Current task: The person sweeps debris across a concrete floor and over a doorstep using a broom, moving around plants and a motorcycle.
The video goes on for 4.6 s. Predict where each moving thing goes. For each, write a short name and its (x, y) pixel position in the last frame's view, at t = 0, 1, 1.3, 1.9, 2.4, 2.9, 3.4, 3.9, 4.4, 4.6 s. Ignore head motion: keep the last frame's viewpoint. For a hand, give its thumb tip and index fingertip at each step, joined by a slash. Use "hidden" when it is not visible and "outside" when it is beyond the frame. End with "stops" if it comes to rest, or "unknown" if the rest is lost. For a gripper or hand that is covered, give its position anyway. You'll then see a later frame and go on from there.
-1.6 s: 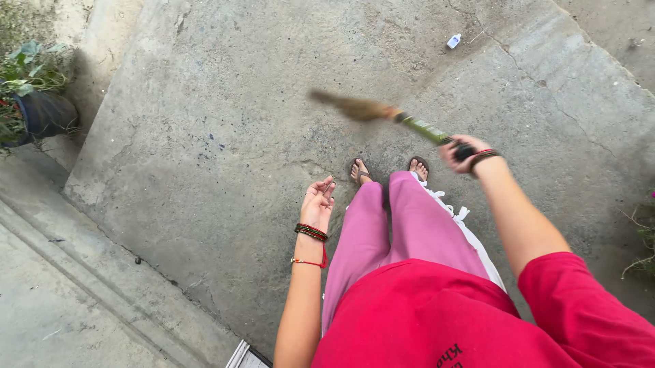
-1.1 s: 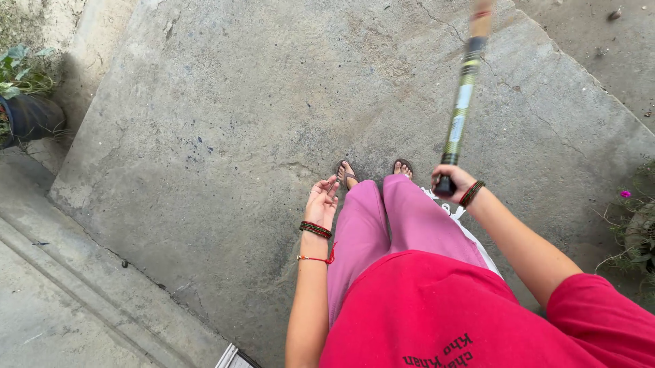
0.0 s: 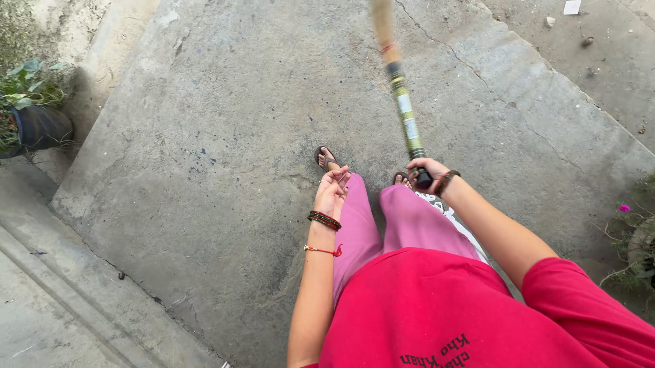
grass broom with green handle: (394, 72) (395, 3) (270, 34) outside outside outside outside outside outside outside
left hand: (341, 192)/(338, 174) (249, 115)/(246, 102) (241, 69)/(238, 56) outside outside outside outside outside outside outside
right hand: (407, 164)/(412, 165) (343, 107)/(346, 109) (294, 80)/(297, 82) (382, 16)/(386, 21) (391, 6)/(380, 14) (400, 13)/(395, 16) outside outside outside outside

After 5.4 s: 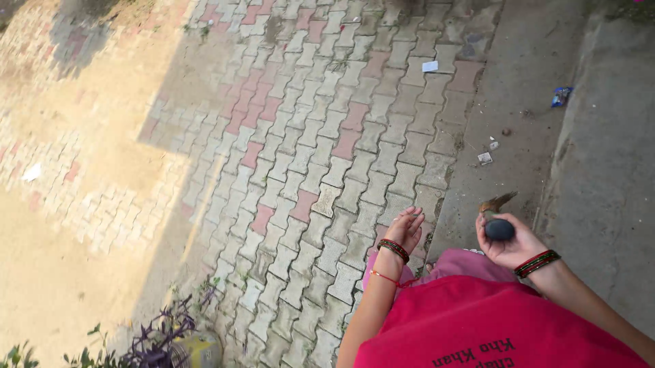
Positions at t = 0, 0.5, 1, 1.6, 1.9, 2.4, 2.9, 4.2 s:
grass broom with green handle: (490, 210) (481, 284) outside (463, 266) (434, 360) (429, 235) (434, 333) (508, 167)
left hand: (415, 216)/(414, 207) (412, 220)/(423, 219) (377, 243)/(386, 245) (374, 257)/(382, 259) (363, 244)/(372, 246) (364, 253)/(373, 253) (366, 219)/(375, 220) (420, 106)/(428, 108)
right hand: (499, 216)/(488, 215) (454, 363)/(445, 335) outside/(365, 366) (406, 343)/(415, 341) outside (393, 282)/(393, 282) (403, 322)/(398, 327) (467, 167)/(469, 175)

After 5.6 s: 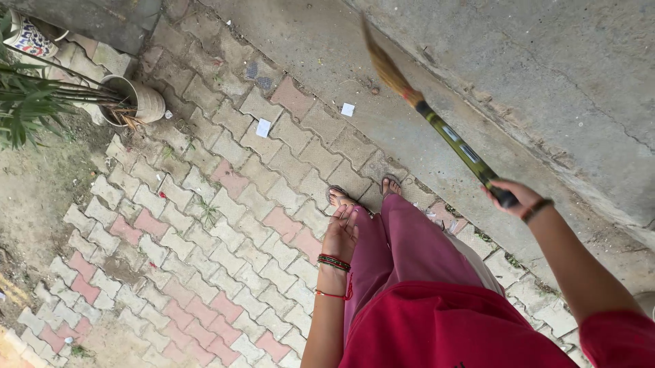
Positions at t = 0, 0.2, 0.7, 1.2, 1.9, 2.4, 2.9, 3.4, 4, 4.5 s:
grass broom with green handle: (423, 107) (479, 155) (349, 104) (426, 150) (404, 128) (321, 37) (348, 31) (233, 48) outside outside
left hand: (344, 222)/(344, 206) (341, 225)/(340, 210) (350, 216)/(348, 204) (324, 231)/(323, 219) (288, 154)/(290, 141) (237, 120)/(241, 113) (227, 108)/(229, 100) (204, 113)/(209, 105) (185, 53)/(189, 50) (189, 34)/(191, 31)
right hand: (486, 182)/(484, 179) (477, 193)/(475, 197) (424, 169)/(421, 164) (389, 183)/(394, 186) (432, 183)/(427, 189) (301, 60)/(306, 65) (385, 87)/(385, 97) (263, 77)/(270, 82) (255, 37)/(264, 23) outside

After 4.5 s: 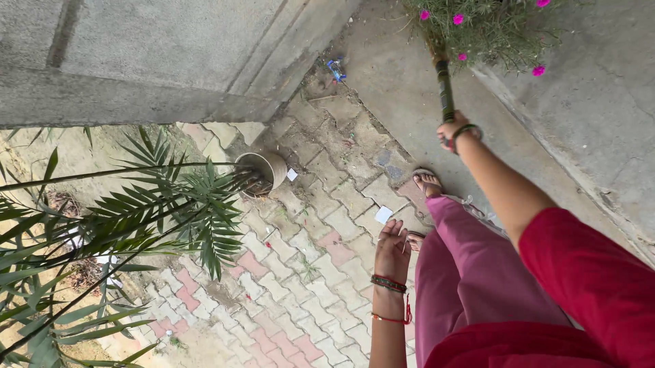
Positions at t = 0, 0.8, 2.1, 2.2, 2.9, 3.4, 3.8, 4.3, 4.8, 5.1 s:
grass broom with green handle: (441, 64) (473, 110) (376, 255) (431, 229) (403, 317) (615, 304) outside outside outside outside
small white rectangular packet: (384, 215) (384, 215) (384, 215) (384, 215) (339, 266) (288, 281) stops
left hand: (398, 236)/(393, 221) (384, 257)/(378, 241) (418, 316)/(410, 291) (430, 323)/(421, 298) outside/(432, 359) outside outside outside outside outside
right hand: (434, 135)/(441, 121) (463, 180)/(476, 159) (470, 284)/(458, 266) (527, 293)/(514, 273) (474, 333)/(464, 312) (574, 351)/(587, 342) outside outside outside outside

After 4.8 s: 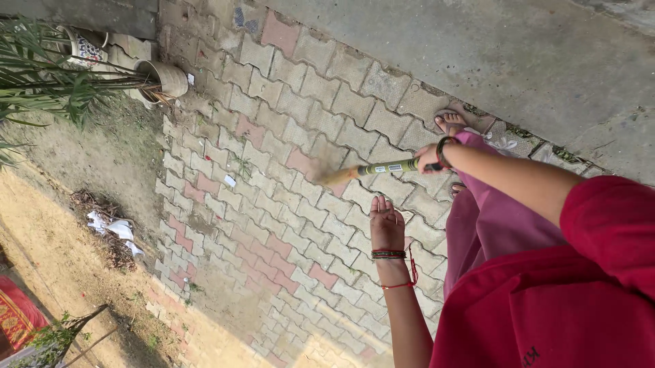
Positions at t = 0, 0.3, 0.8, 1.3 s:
grass broom with green handle: (362, 170) (432, 122) (467, 131) (453, 157)
left hand: (386, 212)/(376, 197) (416, 236)/(406, 218) (425, 257)/(419, 243) (471, 173)/(470, 168)
right hand: (422, 170)/(417, 160) (537, 162)/(526, 148) (487, 204)/(487, 185) (627, 185)/(606, 158)

